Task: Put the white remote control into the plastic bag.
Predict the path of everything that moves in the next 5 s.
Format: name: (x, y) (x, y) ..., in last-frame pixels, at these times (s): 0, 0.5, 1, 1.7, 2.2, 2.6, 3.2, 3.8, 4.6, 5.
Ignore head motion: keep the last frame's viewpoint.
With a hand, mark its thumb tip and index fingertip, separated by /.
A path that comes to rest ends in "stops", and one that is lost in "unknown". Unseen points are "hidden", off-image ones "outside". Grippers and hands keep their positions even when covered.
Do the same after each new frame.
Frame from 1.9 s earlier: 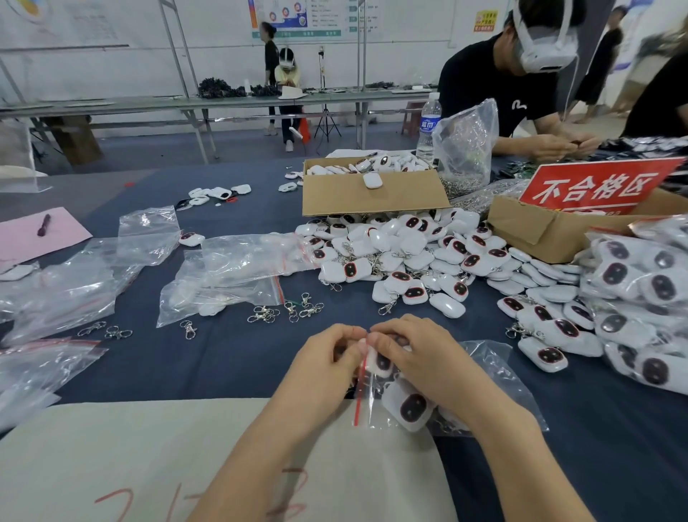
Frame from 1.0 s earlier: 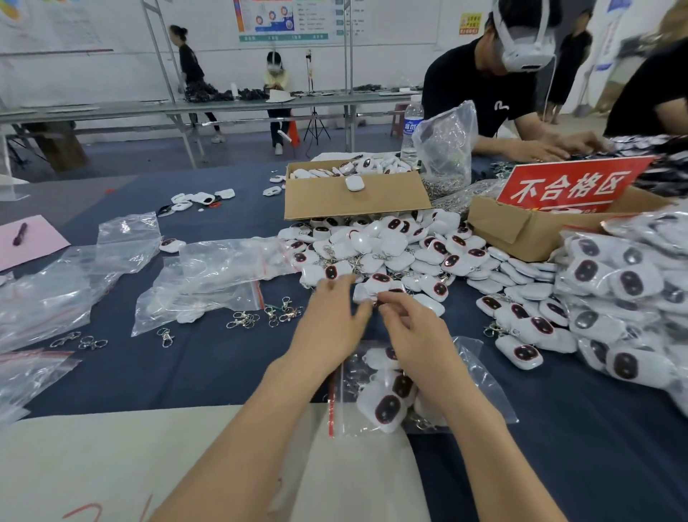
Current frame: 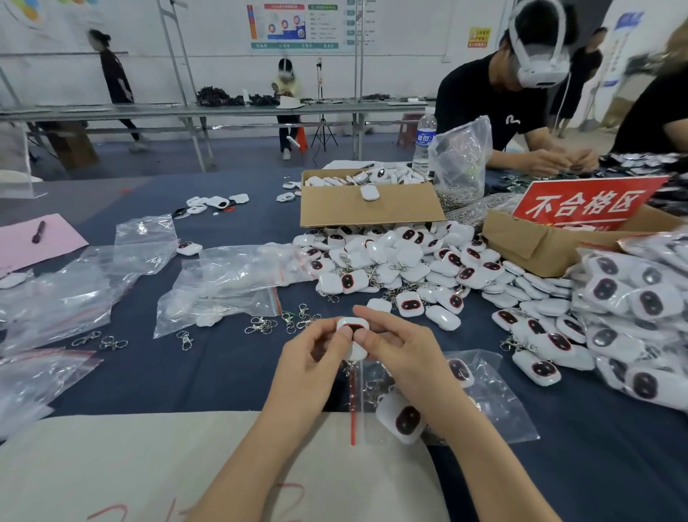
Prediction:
white keychain remote control: (353, 335) (352, 336) (357, 332) (354, 329) (352, 324) (357, 341) (338, 372) (370, 377) hidden hidden
white keychain remote control: (378, 307) (378, 307) (378, 307) (378, 307) (378, 307) (378, 307) (378, 307) (378, 307) (382, 306) (364, 321)
left hand: (346, 327)/(358, 322) (346, 328)/(358, 321) (358, 337)/(370, 318) (354, 339)/(356, 323) (345, 332)/(348, 310) (345, 318)/(359, 380) (330, 362)/(336, 354) (350, 375)/(370, 345) (386, 310)/(380, 297) (356, 316)/(362, 303)
right hand: (356, 333)/(351, 306) (360, 331)/(352, 313) (365, 327)/(358, 311) (362, 332)/(356, 312) (355, 333)/(355, 313) (361, 324)/(361, 329) (372, 342)/(363, 333) (365, 342)/(352, 339) (413, 317)/(401, 293) (366, 323)/(370, 318)

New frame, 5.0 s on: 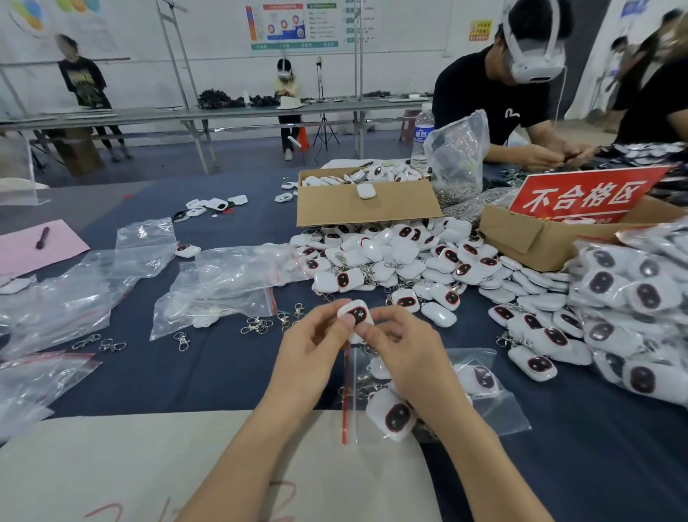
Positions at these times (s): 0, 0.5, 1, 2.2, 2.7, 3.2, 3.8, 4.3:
white keychain remote control: (356, 320) (344, 336) (354, 329) (348, 335) (333, 319) (339, 381) hidden hidden
left hand: (348, 315)/(354, 302) (332, 327)/(350, 319) (354, 333)/(357, 303) (344, 338)/(357, 329) (328, 321)/(331, 304) (336, 360)/(342, 351) (353, 370)/(369, 328) (323, 314)/(332, 303)
right hand: (358, 321)/(362, 316) (355, 332)/(351, 334) (362, 322)/(358, 327) (357, 337)/(356, 324) (363, 326)/(353, 319) (372, 338)/(352, 329) (365, 363)/(353, 326) (359, 340)/(339, 330)

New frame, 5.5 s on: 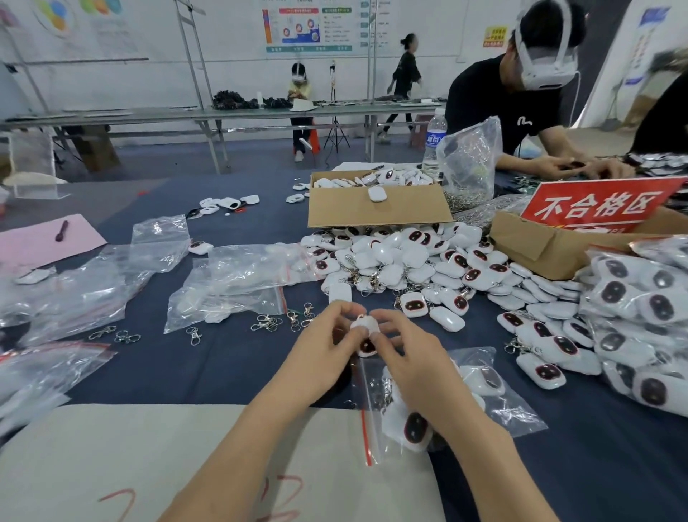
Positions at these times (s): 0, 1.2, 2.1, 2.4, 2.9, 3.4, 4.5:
left hand: (366, 325)/(368, 313) (358, 320)/(370, 310) (373, 331)/(377, 308) (372, 332)/(379, 309) (357, 336)/(362, 324) (352, 339)/(355, 332) (357, 309)/(379, 339)
right hand: (371, 332)/(362, 319) (369, 323)/(366, 316) (379, 314)/(374, 318) (380, 317)/(374, 318) (363, 340)/(361, 321) (359, 348)/(359, 323) (378, 310)/(361, 335)

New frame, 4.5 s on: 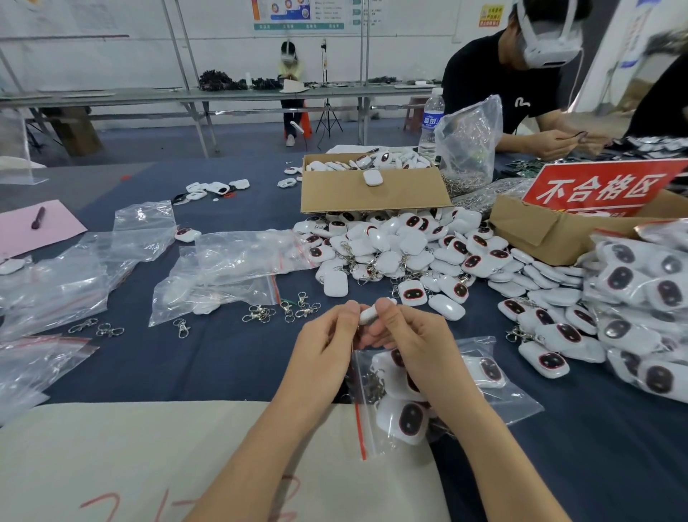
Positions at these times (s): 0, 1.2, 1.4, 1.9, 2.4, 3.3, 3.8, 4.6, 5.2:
clear zip bag with red stripe: (442, 395) (449, 393) (456, 395) (466, 396) (457, 396) stops
white keychain remote control: (368, 315) (362, 366) (377, 354) hidden hidden hidden hidden hidden hidden
white keychain remote control: (335, 283) (335, 283) (335, 283) (335, 283) (339, 283) (359, 315) (357, 322) (366, 322) (363, 319)
left hand: (355, 299)/(379, 329) (347, 358)/(355, 349) (372, 345)/(367, 336) (362, 380)/(393, 335) (329, 297)/(334, 268) (354, 307)/(368, 305) (351, 312)/(366, 320) (360, 316)/(378, 308) (368, 328)/(376, 305)
right hand: (378, 299)/(360, 326) (376, 321)/(377, 344) (384, 316)/(384, 341) (377, 312)/(375, 332) (395, 299)/(376, 307) (360, 321)/(367, 331) (367, 316)/(360, 322) (372, 313)/(381, 337) (375, 311)/(371, 326)

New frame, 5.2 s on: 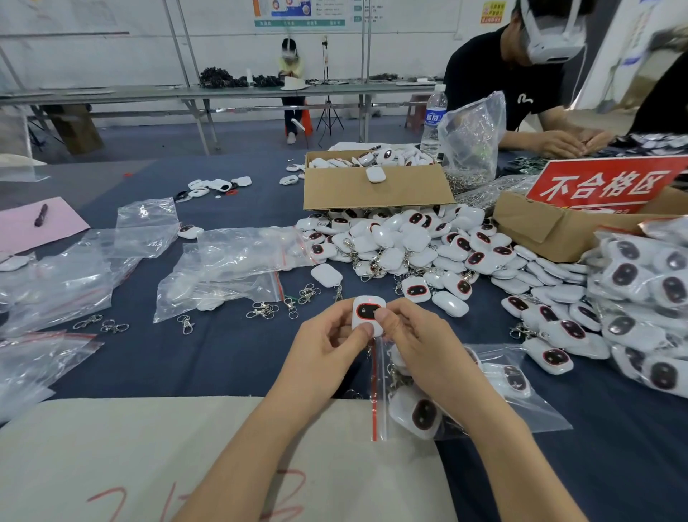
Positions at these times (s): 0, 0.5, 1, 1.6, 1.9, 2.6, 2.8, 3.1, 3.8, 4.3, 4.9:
white keychain remote control: (368, 315) (361, 315) (359, 325) (371, 330) (368, 325) (344, 361) (351, 370) (348, 368) (354, 375) (362, 378) (391, 381)
left hand: (372, 324)/(380, 301) (360, 328)/(369, 311) (359, 331)/(363, 322) (361, 334)/(376, 318) (364, 328)/(375, 313) (336, 352)/(356, 357) (339, 357)/(363, 364) (335, 356)/(363, 365) (345, 360)/(369, 365) (349, 363)/(371, 366) (378, 376)/(387, 383)
right hand: (379, 307)/(375, 322) (369, 322)/(362, 312) (368, 327)/(363, 308) (374, 330)/(363, 318) (372, 326)/(362, 314) (475, 275)/(466, 253) (486, 275)/(477, 253) (508, 277)/(506, 254) (560, 259)/(557, 239) (464, 298)/(437, 286) (405, 356)/(387, 330)

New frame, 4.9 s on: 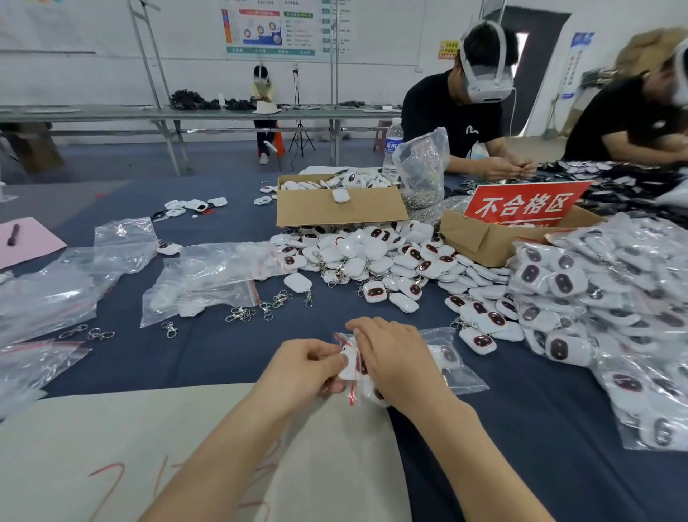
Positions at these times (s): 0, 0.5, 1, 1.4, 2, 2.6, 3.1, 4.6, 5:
white keychain remote control: (374, 291) (374, 291) (365, 294) (327, 313) (319, 308) (326, 308) (325, 309) (314, 319) (317, 321)
left hand: (340, 361)/(347, 366) (310, 371)/(325, 338) (294, 330)/(314, 307) (313, 297)/(333, 304) (316, 306)/(321, 302) (324, 309)/(328, 299) (328, 318)/(327, 300) (318, 327)/(314, 317) (327, 328)/(314, 324)
right hand: (363, 345)/(349, 325) (354, 322)/(343, 313) (367, 296)/(371, 286) (327, 311)/(314, 307) (327, 305)/(315, 297) (332, 299)/(324, 298) (332, 308)/(323, 302) (324, 325)/(319, 298) (326, 326)/(328, 314)

